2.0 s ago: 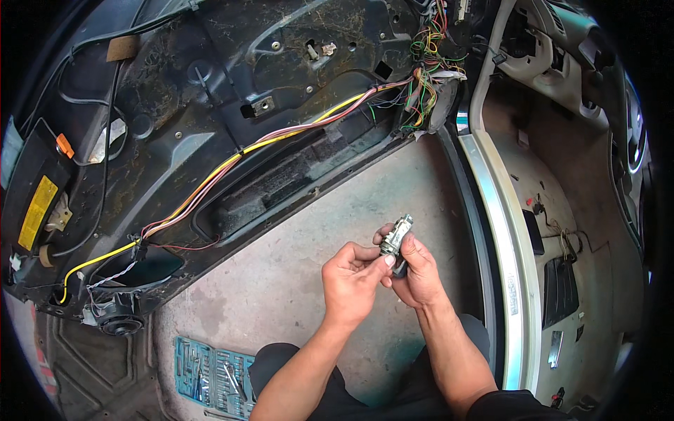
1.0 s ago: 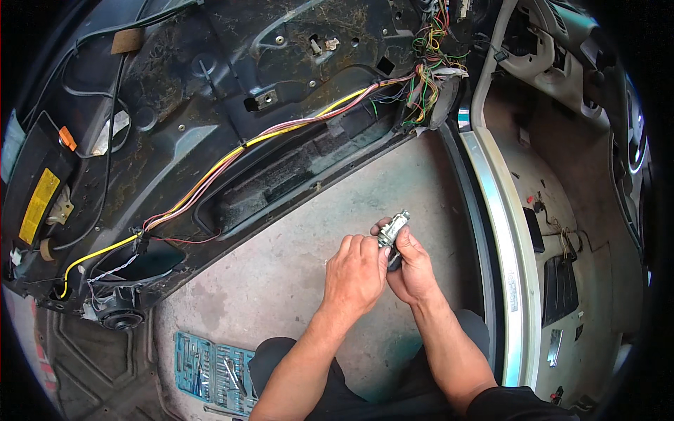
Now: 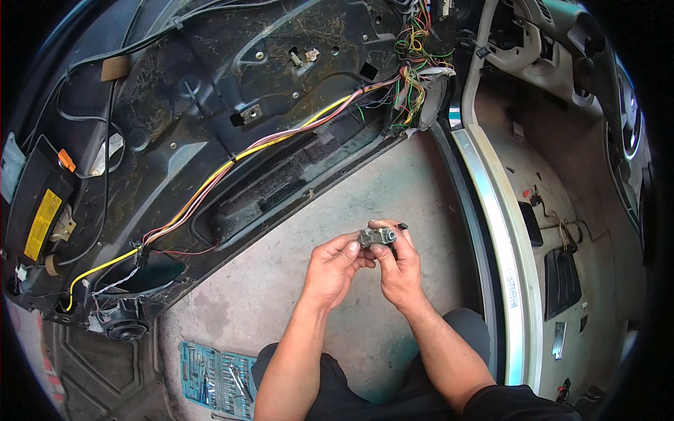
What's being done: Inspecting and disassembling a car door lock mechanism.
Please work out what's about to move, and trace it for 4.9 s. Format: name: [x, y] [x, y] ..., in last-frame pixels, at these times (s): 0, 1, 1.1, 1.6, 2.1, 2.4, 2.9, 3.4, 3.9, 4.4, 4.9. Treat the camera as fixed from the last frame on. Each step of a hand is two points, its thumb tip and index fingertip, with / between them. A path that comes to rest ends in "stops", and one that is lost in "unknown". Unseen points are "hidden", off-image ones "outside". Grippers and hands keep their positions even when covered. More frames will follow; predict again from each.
grey metal lock housing with bracket: [379, 237] [390, 229] [387, 230] [395, 230] [403, 233] [402, 233] [399, 235] [397, 234] [392, 234] [402, 236] [398, 237]
silver lock cylinder: hidden [383, 240] [379, 242] [382, 240] [372, 237] [371, 238] [366, 241] [363, 246] [357, 250] [362, 241] [362, 240]
left hand: [359, 243]/[367, 234] [381, 250]/[374, 244] [385, 250]/[372, 240] [381, 253]/[370, 242] [373, 248]/[356, 238] [372, 248]/[357, 237] [355, 248]/[356, 232] [352, 252]/[357, 233] [347, 255]/[357, 231] [351, 251]/[352, 228] [350, 247]/[348, 227]
right hand: [372, 243]/[374, 225] [399, 227]/[375, 229] [402, 226]/[374, 232] [413, 219]/[385, 226] [418, 218]/[391, 227] unknown

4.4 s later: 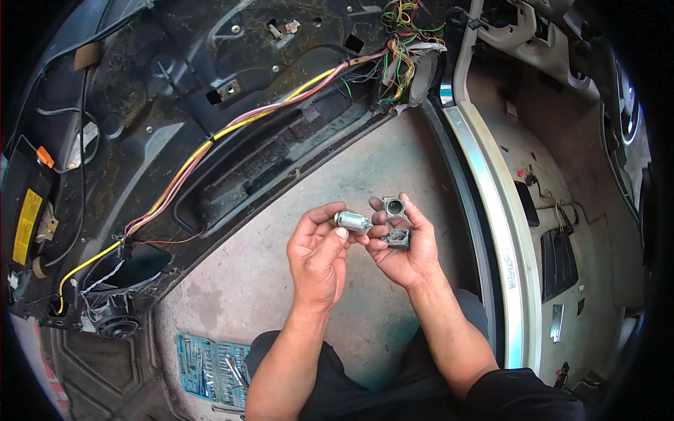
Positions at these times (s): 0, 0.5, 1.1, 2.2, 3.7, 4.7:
silver lock cylinder: [353, 221] [352, 219] [360, 220] [383, 224] [387, 223] [377, 221]
left hand: [341, 232]/[341, 207] [340, 228]/[337, 206] [356, 233]/[346, 209] [375, 242]/[379, 223] [375, 242]/[383, 229] [366, 241]/[371, 224]

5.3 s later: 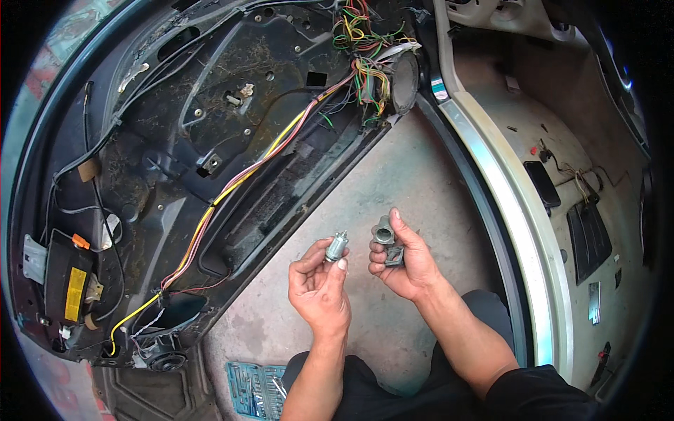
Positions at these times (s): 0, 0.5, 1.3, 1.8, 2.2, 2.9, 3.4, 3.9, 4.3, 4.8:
grey metal lock housing with bracket: [385, 236] [380, 239] [374, 239] [377, 239] [379, 237] [374, 238] [371, 241] [372, 252] [372, 255] [367, 247]
silver lock cylinder: [337, 247] [321, 245] [326, 249] [326, 251] [331, 246] [367, 249] [366, 251] [364, 252] stops
left hand: [342, 260]/[322, 255] [315, 263]/[318, 244] [323, 260]/[318, 235] [324, 262]/[319, 235] [326, 259]/[323, 236] [365, 264]/[357, 253] [365, 262]/[359, 248] [363, 262]/[356, 249] [363, 263]/[359, 250] [363, 261]/[353, 256]
right hand: [397, 209]/[385, 234] [392, 211]/[376, 232] [387, 213]/[370, 231] [387, 213]/[373, 235] [391, 211]/[376, 234] [386, 214]/[374, 234] [378, 219]/[370, 236] [368, 226]/[371, 240] [366, 229]/[374, 244] [367, 229]/[362, 237]

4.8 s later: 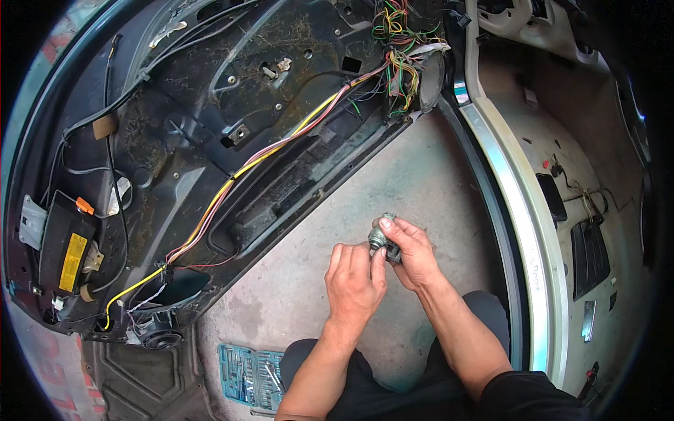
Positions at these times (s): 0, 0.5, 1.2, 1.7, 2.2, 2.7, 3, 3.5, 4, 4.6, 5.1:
grey metal lock housing with bracket: [383, 237] [403, 223] [417, 218] [401, 238] [412, 232] [407, 233] [400, 235] [404, 232] [407, 231] [402, 236] [390, 244]
silver lock cylinder: [376, 241] [404, 231] [421, 218] hidden hidden hidden hidden [400, 240] [403, 241] [395, 246] [386, 260]
car key with black fob: hidden hidden hidden [403, 403] [380, 412] [398, 420] outside [383, 302] [387, 271] [382, 264] [380, 286]
left hand: [378, 250]/[369, 244] [374, 243]/[354, 227] [382, 271]/[367, 259] [388, 417]/[392, 402] outside/[369, 415] outside outside [382, 311]/[370, 310] [385, 279]/[376, 273] [380, 273]/[371, 267] [372, 266]/[384, 274]
right hand: [385, 218]/[379, 226] [413, 206]/[396, 214] [431, 193]/[412, 201] [411, 203]/[396, 215] [421, 201]/[408, 212] [418, 198]/[406, 210] [414, 211]/[393, 217] [419, 210]/[394, 212] [420, 214]/[399, 211] [406, 223]/[392, 219] [402, 236]/[381, 226]

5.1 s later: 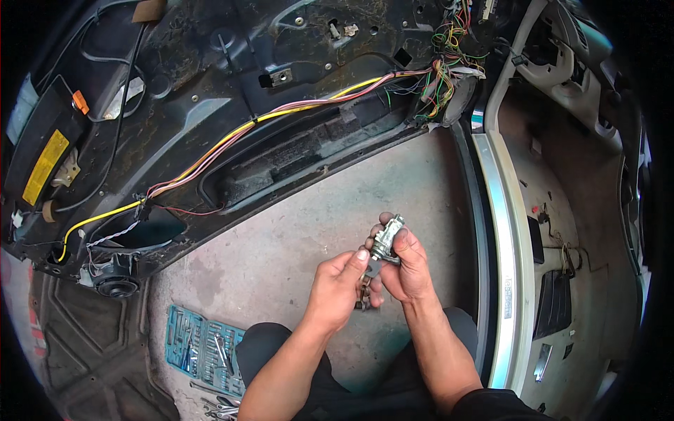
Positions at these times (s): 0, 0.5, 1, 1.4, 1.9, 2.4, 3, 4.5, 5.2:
car key with black fob: [370, 276] [360, 270] [365, 265] [370, 273] [364, 272] [359, 274] [331, 264] [360, 268] [367, 287]
left hand: [367, 253]/[376, 265] [370, 269]/[363, 257] [373, 270]/[361, 258] [356, 259]/[365, 269] [373, 274]/[368, 273] [369, 274]/[363, 271] [362, 277]/[363, 266] [364, 273]/[366, 269] [369, 271]/[365, 270]
right hand: [404, 230]/[382, 217] [391, 236]/[379, 219] [394, 233]/[383, 217] [402, 240]/[382, 221] [400, 241]/[378, 223] [394, 244]/[372, 226] [388, 247]/[372, 232] [381, 238]/[377, 220] [394, 248]/[377, 216]

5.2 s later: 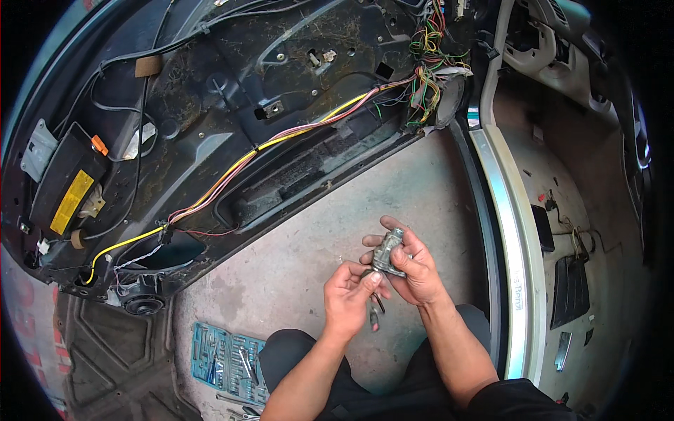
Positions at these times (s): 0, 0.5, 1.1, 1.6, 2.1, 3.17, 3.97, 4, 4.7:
silver lock cylinder: [380, 263] [375, 258] [376, 254] [376, 255] [380, 249] [368, 256] stops
car key with black fob: [375, 289] [370, 270] [368, 272] [370, 270] [372, 275] [358, 268] [356, 272] stops
left hand: [375, 274]/[372, 273] [369, 270]/[366, 265] [372, 273]/[368, 273] [367, 277]/[367, 270] [376, 273]/[370, 271] [372, 264]/[361, 252] [368, 269]/[358, 254] stops
right hand: [395, 251]/[379, 222] [381, 261]/[378, 224] [383, 256]/[385, 217] [374, 260]/[384, 220] [374, 254]/[385, 225] [387, 241]/[375, 229] [404, 225]/[385, 229] [402, 225]/[383, 230] [400, 225]/[380, 239]

